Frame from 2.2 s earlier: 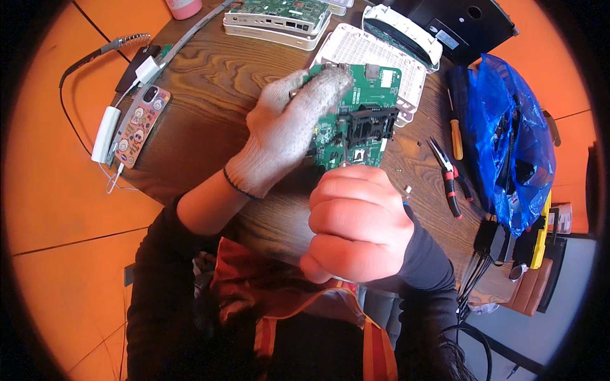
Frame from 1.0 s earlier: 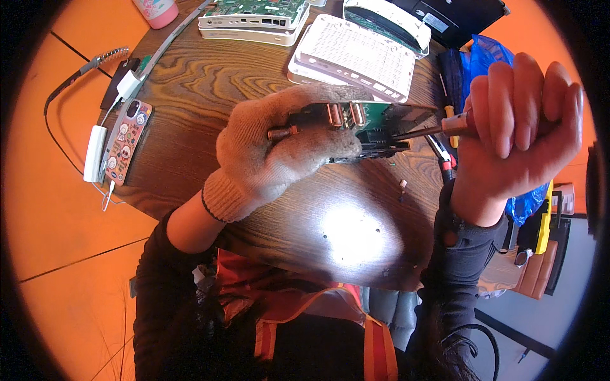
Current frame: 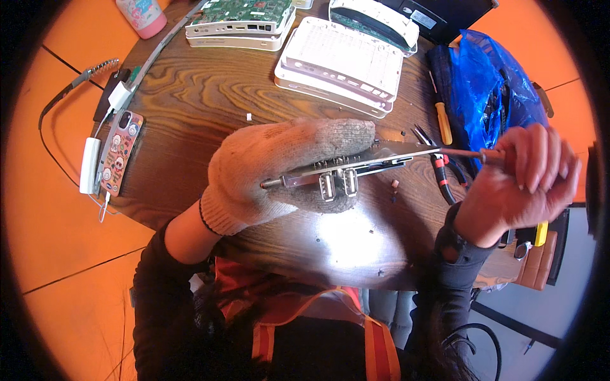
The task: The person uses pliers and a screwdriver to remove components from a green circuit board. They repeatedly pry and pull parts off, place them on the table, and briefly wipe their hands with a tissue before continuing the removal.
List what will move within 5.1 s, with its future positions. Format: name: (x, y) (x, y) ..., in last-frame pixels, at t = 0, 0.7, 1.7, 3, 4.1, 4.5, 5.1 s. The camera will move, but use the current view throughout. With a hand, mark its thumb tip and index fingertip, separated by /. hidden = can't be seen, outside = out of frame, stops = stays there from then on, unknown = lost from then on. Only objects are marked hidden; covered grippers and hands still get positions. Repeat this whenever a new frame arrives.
green circuit board: (357, 168) (359, 167) (338, 137) (320, 106) (339, 119) (303, 108) (305, 115)
red-handled screwdriver: (484, 156) (482, 188) hidden hidden (405, 135) (426, 133) (443, 131)
black plastic frame piece: (383, 167) (386, 167) (363, 134) hidden (368, 142) (375, 191) (380, 266)
left hand: (343, 193)/(364, 128) (328, 189)/(354, 132) (329, 163)/(322, 108) (317, 125)/(299, 87) (329, 148)/(313, 104) (277, 91)/(284, 70) (284, 66)/(298, 52)
right hand: (581, 164)/(563, 182) (572, 245)/(547, 252) (489, 176)/(439, 173) (393, 63)/(388, 81) (554, 106)/(492, 138) (364, 234)/(368, 209) (560, 141)/(522, 157)

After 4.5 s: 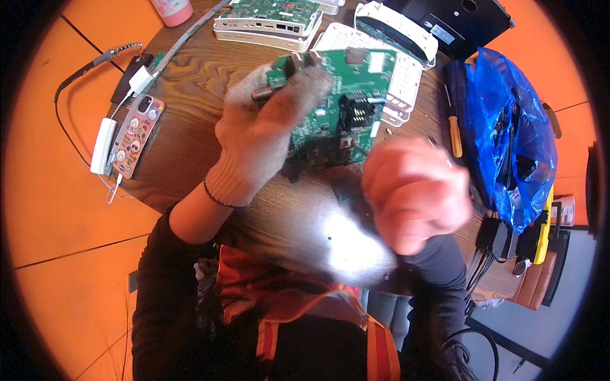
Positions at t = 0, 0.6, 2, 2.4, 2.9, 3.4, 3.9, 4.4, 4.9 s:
green circuit board: (332, 110) (330, 116) (360, 129) (358, 135) (328, 119) (322, 123) (320, 115) (329, 124) (331, 129)
red-handled screwdriver: (445, 142) (457, 143) (461, 151) (400, 148) (407, 159) (482, 195) hidden hidden hidden
black plastic frame piece: (388, 195) (386, 268) (386, 268) (386, 268) (386, 268) (386, 268) (377, 268) (388, 193) (386, 191)
left hand: (310, 90)/(317, 71) (316, 68)/(327, 56) (355, 163)/(356, 101) (353, 172)/(349, 106) (309, 85)/(318, 69) (286, 52)/(304, 52) (281, 45)/(308, 49) (292, 62)/(317, 64) (303, 103)/(310, 75)
right hand: (390, 226)/(389, 206) (562, 158)/(527, 171) (562, 209)/(546, 210) (502, 190)/(476, 182) (417, 253)/(432, 245) (511, 176)/(504, 162) (377, 284)/(384, 274) (410, 169)/(424, 162) (376, 163)/(377, 160)

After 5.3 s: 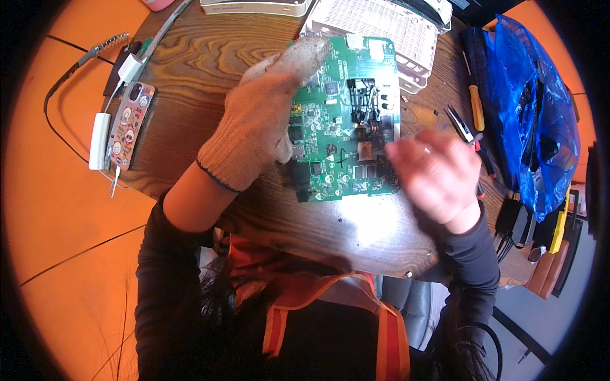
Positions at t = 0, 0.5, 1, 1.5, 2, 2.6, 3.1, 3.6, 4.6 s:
green circuit board: (341, 116) (343, 104) (373, 72) (359, 89) (360, 99) (341, 99) (343, 127) (345, 121) (347, 108)
red-handled screwdriver: hidden hidden (534, 158) (515, 112) (437, 94) (415, 100) (402, 140) (367, 178) (459, 152)
left hand: (318, 77)/(320, 54) (295, 81)/(309, 44) (286, 72)/(307, 36) (262, 67)/(281, 43) (278, 75)/(279, 56) (312, 98)/(309, 40) (349, 86)/(350, 81) (336, 95)/(343, 74) (334, 84)/(329, 66)
right hand: (389, 148)/(395, 156) (425, 131)/(437, 113) unknown

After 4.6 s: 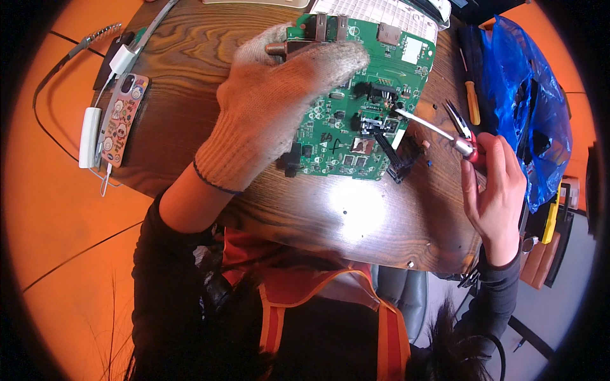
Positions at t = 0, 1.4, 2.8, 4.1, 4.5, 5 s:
green circuit board: (353, 100) (365, 95) (356, 115) (340, 122) (341, 146) (329, 156)
red-handled screwdriver: (459, 145) (443, 155) (427, 115) stops
red and black needle-nose pliers: (463, 129) (463, 129) (493, 139) (447, 103) (451, 137) (440, 148)
left hand: (342, 76)/(335, 58) (304, 94)/(315, 43) (317, 56)/(310, 38) (323, 69)/(311, 32) (330, 89)/(322, 62) (310, 81)/(318, 60)
right hand: (463, 158)/(476, 147) (440, 163)/(453, 145) (488, 164)/(493, 143) (468, 117)/(471, 108) (464, 159)/(463, 114) (457, 171)/(451, 142)

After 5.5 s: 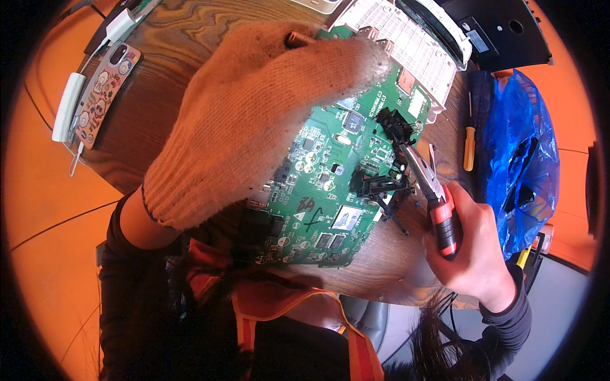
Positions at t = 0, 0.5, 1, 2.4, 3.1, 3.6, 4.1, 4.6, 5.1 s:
green circuit board: (334, 162) (362, 164) (413, 155) (360, 139) (343, 178) (346, 174) (335, 199) (355, 186) (356, 132)
red and black needle-nose pliers: (437, 197) (444, 203) (434, 221) (453, 160) (459, 180) (432, 166) (431, 192) (431, 216) (440, 227)
left hand: (365, 79)/(346, 65) (369, 116)/(369, 80) (389, 193)/(430, 123) (358, 50)/(362, 63) (358, 99)/(364, 85) (366, 86)/(374, 95) (337, 136)/(372, 104) (395, 130)/(381, 106) (370, 62)/(355, 66)
right hand: (436, 241)/(439, 216) (437, 269)/(437, 234) (452, 283)/(425, 260) (460, 184)/(476, 147) (469, 212)/(478, 169) (449, 197)/(456, 152) (448, 203)/(455, 172) (422, 246)/(432, 216) (435, 283)/(413, 264)

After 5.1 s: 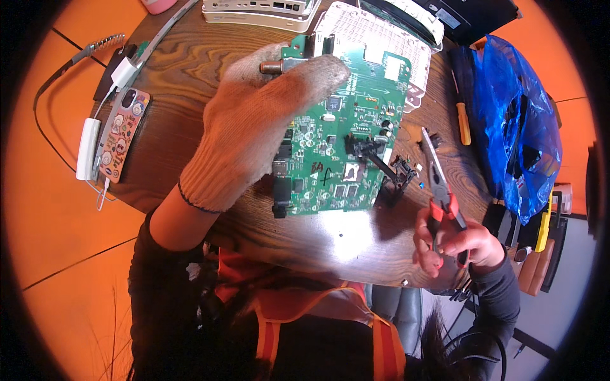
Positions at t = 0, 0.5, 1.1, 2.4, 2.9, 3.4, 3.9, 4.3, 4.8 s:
green circuit board: (338, 129) (339, 126) (328, 125) (339, 136) (346, 128) (355, 134) (359, 146) (341, 200) (338, 150)
red and black needle-nose pliers: (442, 200) (445, 198) (511, 149) (448, 166) (436, 159) (422, 163) (434, 177) (412, 207) (446, 166)
left hand: (332, 70)/(328, 75) (322, 77)/(323, 77) (292, 88)/(300, 66) (316, 100)/(310, 73) (315, 126)/(320, 88) (333, 105)/(335, 84) (333, 124)/(331, 71) (321, 162)/(345, 168) (319, 97)/(323, 96)
right hand: (448, 254)/(425, 241) (454, 254)/(417, 212) (531, 198)/(500, 129) (454, 185)/(454, 142) (438, 184)/(444, 139) (418, 184)/(430, 144) (440, 186)/(443, 162) (434, 179)/(425, 180) (458, 167)/(456, 144)

